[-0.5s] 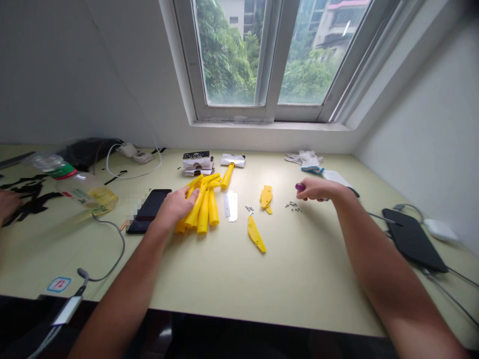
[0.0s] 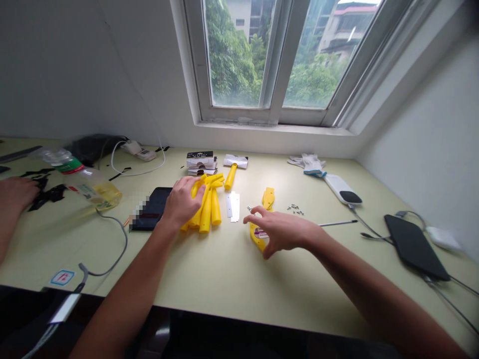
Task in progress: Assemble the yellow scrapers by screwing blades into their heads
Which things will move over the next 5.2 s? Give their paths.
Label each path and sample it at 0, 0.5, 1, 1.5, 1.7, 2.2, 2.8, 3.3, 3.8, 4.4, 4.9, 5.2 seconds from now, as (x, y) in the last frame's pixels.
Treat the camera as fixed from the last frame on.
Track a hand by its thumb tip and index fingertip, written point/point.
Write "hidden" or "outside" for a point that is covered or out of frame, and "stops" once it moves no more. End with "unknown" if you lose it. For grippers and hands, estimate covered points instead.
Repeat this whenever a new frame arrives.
purple-handled screwdriver: (288, 230) (293, 216) (291, 201) (291, 204) (292, 200) (299, 220) (306, 233) (307, 237) (315, 240) stops
yellow scraper with blade: (232, 174) (232, 174) (232, 174) (232, 174) (232, 174) (232, 174) (232, 174) (232, 176) (235, 171) (260, 158) (253, 174) (264, 179)
black and white cardboard sleeve: (236, 162) (236, 162) (236, 162) (236, 162) (236, 162) (236, 162) (236, 162) (237, 161) (242, 159) (269, 152) (264, 164) (272, 169)
bunch of yellow scraper handles: (205, 203) (201, 202) (201, 202) (201, 202) (201, 202) (201, 202) (206, 193) stops
yellow plastic clamp plate: (257, 236) (266, 217) (267, 200) stops
left hand: (202, 186)/(201, 180) (212, 193)/(214, 187) (266, 278)/(267, 239) (264, 244)/(259, 213) (265, 238)/(260, 209) (224, 218)/(223, 194) (216, 217)/(217, 198) (234, 163)/(229, 164) (243, 166)/(243, 159) (266, 166)/(242, 138) (250, 164)/(245, 160) (256, 167)/(255, 168)
right hand: (265, 257)/(245, 224) (274, 239)/(258, 210) (269, 212)/(267, 193) (269, 212)/(265, 193) (269, 207)/(267, 188) (264, 219)/(269, 210) (271, 228)/(277, 225) (277, 232)/(283, 235) (277, 224)/(278, 225) (288, 143)/(288, 144) (277, 156)/(276, 158) (285, 156)/(284, 163)

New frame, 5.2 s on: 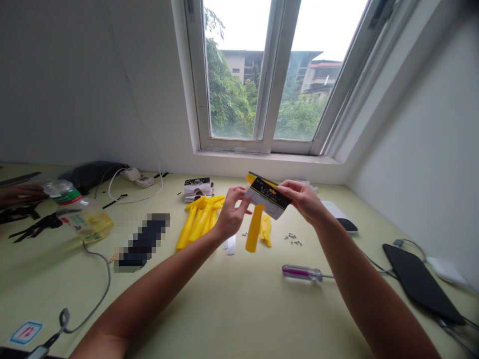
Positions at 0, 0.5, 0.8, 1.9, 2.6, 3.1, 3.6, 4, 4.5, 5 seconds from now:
yellow scraper with blade: (259, 209) (266, 213) (266, 214) (285, 174) (321, 159) (314, 163) (307, 167) (307, 167) (291, 181) (266, 200)
black and white cardboard sleeve: (267, 197) (272, 199) (274, 202) (265, 198) (196, 184) (199, 184) (217, 183) (229, 182) (243, 182) hidden
stack of cardboard sleeves: (198, 188) (198, 188) (198, 188) (198, 188) (198, 188) (200, 190) (217, 187) (228, 186) (242, 187) (241, 184)
yellow plastic clamp plate: hidden hidden hidden (303, 154) (347, 142) (335, 146) (328, 149) (328, 150) (306, 159) (270, 181)
left hand: (251, 198)/(251, 198) (251, 204)/(260, 204) (252, 208)/(263, 207) (252, 207)/(254, 209) (191, 185)/(186, 181) (199, 191)/(190, 180) (216, 187)/(209, 180) (227, 184)/(222, 180) (245, 185)/(240, 182) (256, 181)/(268, 192)
right hand: (277, 188)/(278, 193) (284, 184)/(287, 191) (289, 185)/(293, 189) (321, 161)/(321, 166) (361, 156)/(361, 160) (349, 157)/(349, 162) (345, 156)/(343, 163) (343, 156)/(342, 164) (325, 162)/(324, 169) (288, 181)/(287, 189)

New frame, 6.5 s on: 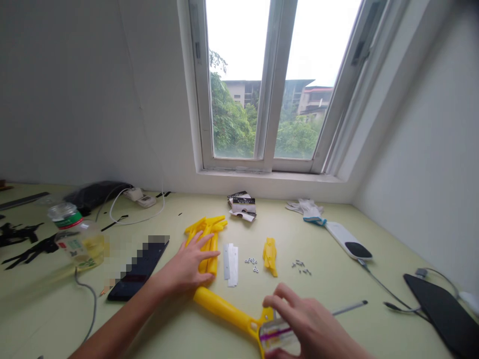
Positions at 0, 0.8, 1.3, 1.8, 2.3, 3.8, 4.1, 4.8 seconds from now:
purple-handled screwdriver: (303, 325) (310, 326) (325, 329) (326, 335) (327, 338) (298, 310) (311, 261) (303, 246)
yellow scraper with blade: (241, 320) (255, 313) (266, 329) (264, 328) (264, 330) (251, 314) (271, 309) (255, 304)
left hand: (211, 280)/(220, 255) (213, 259)/(225, 241) (229, 306)/(240, 270) (254, 305)/(266, 273) (261, 282)/(264, 254) unknown
right hand: (275, 337)/(268, 309) (297, 354)/(267, 319) outside/(283, 333) outside/(283, 331) outside/(284, 330) (280, 316)/(265, 308) (293, 264)/(304, 269) (291, 226)/(306, 240)

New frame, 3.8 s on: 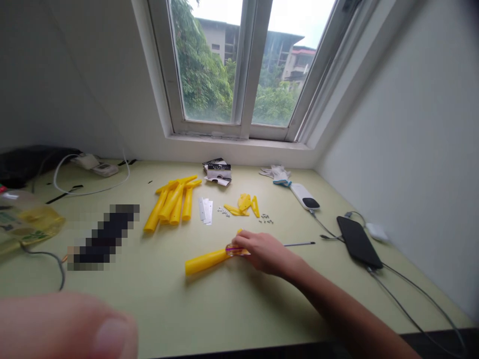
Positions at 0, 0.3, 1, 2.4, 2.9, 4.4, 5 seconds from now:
purple-handled screwdriver: (258, 248) (273, 211) (267, 198) (249, 197) (242, 211) (239, 200) (243, 201)
yellow scraper with blade: (220, 256) (233, 249) (225, 249) (218, 251) (213, 250) stops
yellow plastic clamp plate: hidden hidden (245, 250) (236, 253) (232, 259) (234, 255) (234, 255)
small metal screw: hidden hidden (237, 238) (231, 242) (228, 243) (231, 241) (231, 240)
right hand: (245, 254)/(233, 251) (257, 215)/(265, 218) (257, 183)/(269, 195) (252, 183)/(251, 185) (243, 186)/(234, 175) (245, 178)/(241, 169) (250, 178)/(250, 166)

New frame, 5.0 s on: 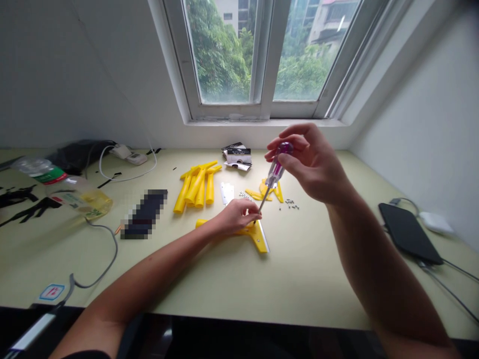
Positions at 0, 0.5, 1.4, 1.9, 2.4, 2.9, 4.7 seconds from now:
purple-handled screwdriver: (272, 182) (277, 185) (292, 172) (311, 171) (337, 169) (282, 202) (272, 189)
yellow plastic clamp plate: (258, 236) (259, 237) (258, 238) (259, 237) (259, 237) (259, 234) (253, 226)
small metal screw: (254, 222) (255, 221) (257, 213) (272, 208) (278, 203) hidden hidden
left hand: (262, 217)/(260, 220) (262, 218)/(263, 220) (259, 217)/(264, 219) (271, 209)/(273, 212) (276, 206)/(278, 208) (252, 237)/(262, 232) (246, 227)/(253, 223)
right hand: (280, 155)/(279, 142) (278, 161)/(273, 151) (311, 137)/(309, 121) unknown

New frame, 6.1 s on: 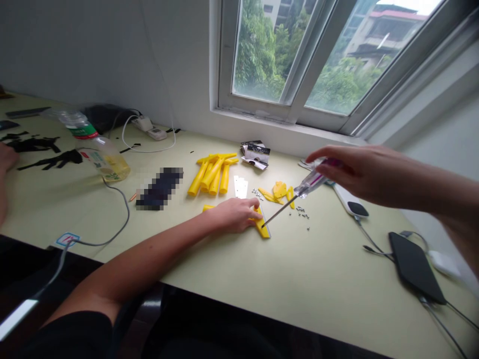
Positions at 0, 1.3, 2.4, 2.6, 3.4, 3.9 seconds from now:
purple-handled screwdriver: (302, 189) (233, 193) (269, 194) (269, 194) (263, 194) (261, 195)
yellow plastic clamp plate: (261, 224) hidden (265, 211) (266, 211) (264, 211) (261, 208)
left hand: (257, 224)/(260, 223) (255, 223)/(258, 221) (260, 213)/(265, 207) (260, 213)/(266, 209) (258, 213)/(262, 210) (259, 214)/(260, 211)
right hand: (317, 173)/(308, 165) (253, 206)/(246, 202) (270, 213)/(265, 207) (270, 214)/(265, 207) (268, 212)/(267, 217) (266, 213)/(269, 217)

